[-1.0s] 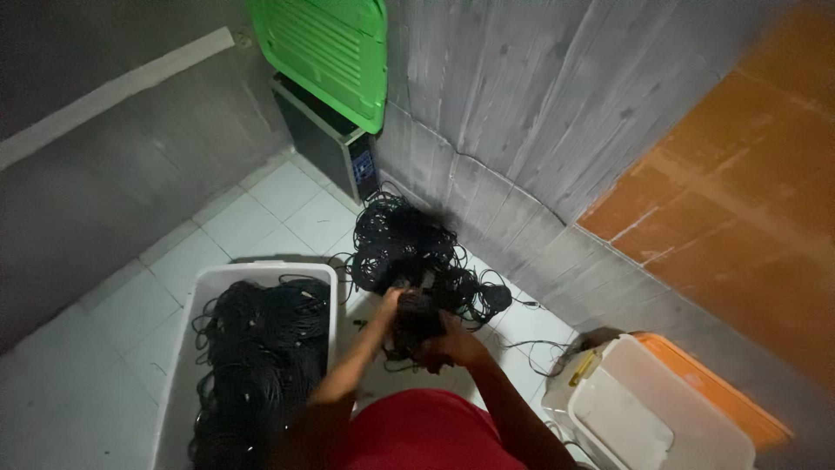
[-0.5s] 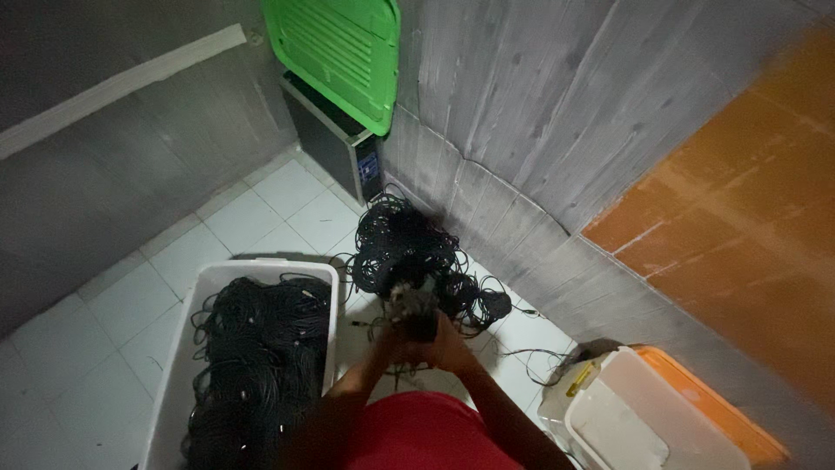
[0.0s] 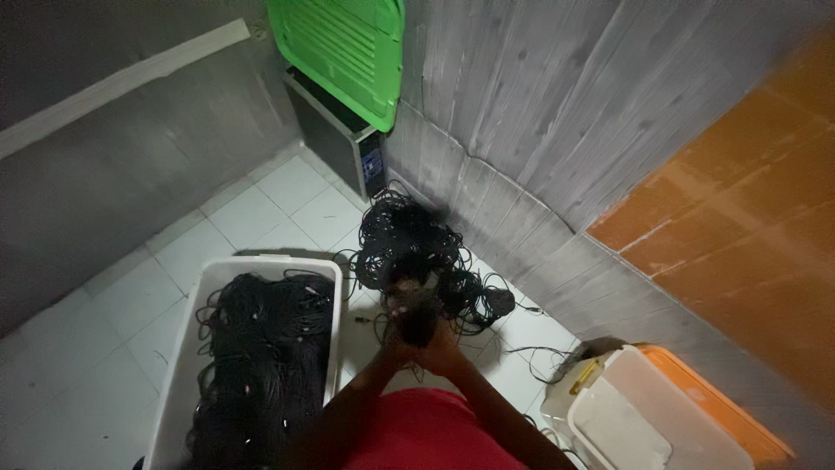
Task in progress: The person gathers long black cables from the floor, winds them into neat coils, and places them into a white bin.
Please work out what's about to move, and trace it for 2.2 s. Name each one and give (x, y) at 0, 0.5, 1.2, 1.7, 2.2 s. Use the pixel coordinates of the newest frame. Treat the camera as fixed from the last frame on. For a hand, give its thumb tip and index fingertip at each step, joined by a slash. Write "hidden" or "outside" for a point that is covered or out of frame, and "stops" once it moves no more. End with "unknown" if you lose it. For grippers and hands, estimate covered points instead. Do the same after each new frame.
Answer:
coiled black cable bundle: (417, 322) (445, 300) (447, 305) (453, 346) (440, 347)
left hand: (431, 332)/(429, 313) (421, 334)/(427, 309) (416, 330)/(430, 319) (412, 321)/(425, 294) (404, 331)/(415, 305)
right hand: (397, 344)/(402, 315) (423, 311)/(428, 307) (431, 305)/(442, 305) (440, 346)/(439, 344) (439, 350)/(443, 353)

